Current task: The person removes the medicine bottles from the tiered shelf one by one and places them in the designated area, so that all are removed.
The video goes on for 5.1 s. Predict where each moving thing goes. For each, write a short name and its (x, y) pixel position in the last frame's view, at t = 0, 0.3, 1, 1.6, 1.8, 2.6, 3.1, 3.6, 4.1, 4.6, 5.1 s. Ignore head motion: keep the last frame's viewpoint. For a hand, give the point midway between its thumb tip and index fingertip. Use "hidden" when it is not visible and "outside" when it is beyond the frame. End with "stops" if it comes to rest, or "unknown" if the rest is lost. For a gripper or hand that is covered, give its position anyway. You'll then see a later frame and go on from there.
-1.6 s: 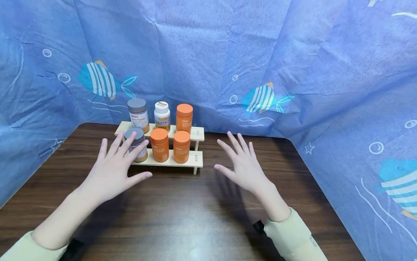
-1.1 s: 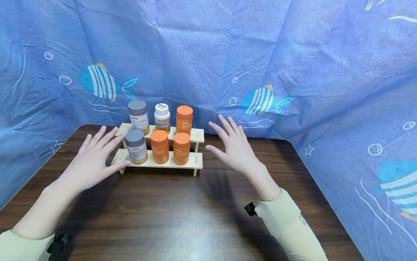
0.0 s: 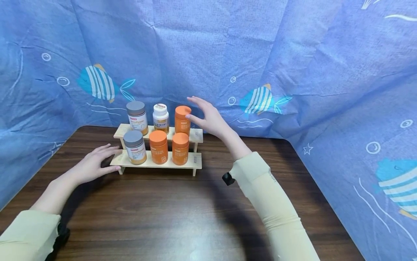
orange medicine bottle: (182, 120) (182, 120) (182, 119) (183, 119) (186, 120) (204, 118) (217, 122) (221, 129) (223, 136) (222, 139) (221, 140)
right hand: (186, 107) (183, 109) (180, 111) (182, 111) (184, 110) (206, 106) (218, 111) (224, 119) (226, 127) (224, 131) (224, 132)

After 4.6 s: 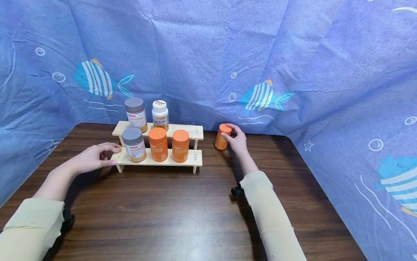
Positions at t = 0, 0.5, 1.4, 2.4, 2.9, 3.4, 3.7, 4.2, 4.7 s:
right hand: (224, 128) (224, 129) (224, 111) (193, 93) (173, 92) (164, 96) (160, 97) (155, 100) (156, 101)

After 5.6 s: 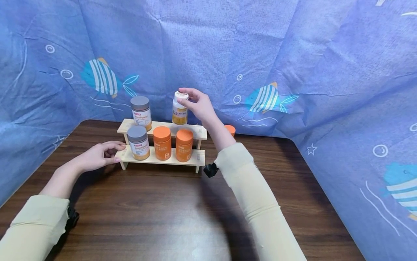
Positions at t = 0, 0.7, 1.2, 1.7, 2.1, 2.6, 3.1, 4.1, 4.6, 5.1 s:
small white bottle with yellow label: (180, 108) (199, 107) (215, 109) (229, 114) (240, 118) (246, 126) (246, 134) (243, 141) stops
right hand: (177, 94) (198, 92) (215, 95) (231, 102) (244, 107) (250, 116) (249, 125) (247, 133) (249, 130) (251, 125)

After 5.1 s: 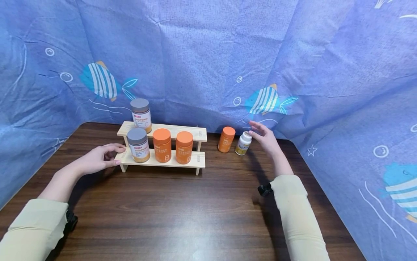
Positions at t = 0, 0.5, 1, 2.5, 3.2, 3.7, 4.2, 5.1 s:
right hand: (250, 127) (248, 118) (240, 111) (188, 96) (157, 95) (143, 100) (136, 104) (134, 105)

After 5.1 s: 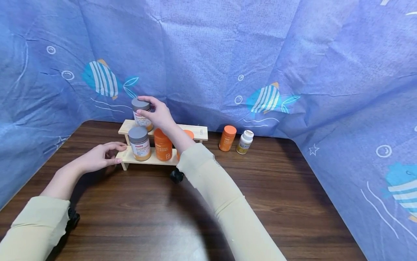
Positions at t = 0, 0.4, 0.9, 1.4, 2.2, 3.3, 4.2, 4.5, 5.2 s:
gray-lidded supplement jar: (143, 114) (143, 113) (150, 108) (160, 103) (174, 102) (203, 107) (239, 115) (249, 122) (265, 133)
right hand: (135, 103) (136, 102) (144, 96) (155, 90) (171, 88) (204, 93) (245, 104) (255, 113) (272, 125)

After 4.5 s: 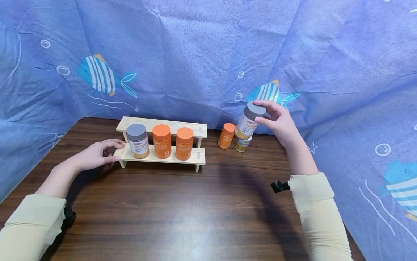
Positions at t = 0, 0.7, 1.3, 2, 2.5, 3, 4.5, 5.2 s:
gray-lidded supplement jar: (250, 120) (267, 131) (269, 137) (264, 141) (261, 142) (259, 145) stops
right hand: (256, 110) (272, 123) (275, 129) (270, 133) (266, 135) (269, 134) (265, 123) (247, 123)

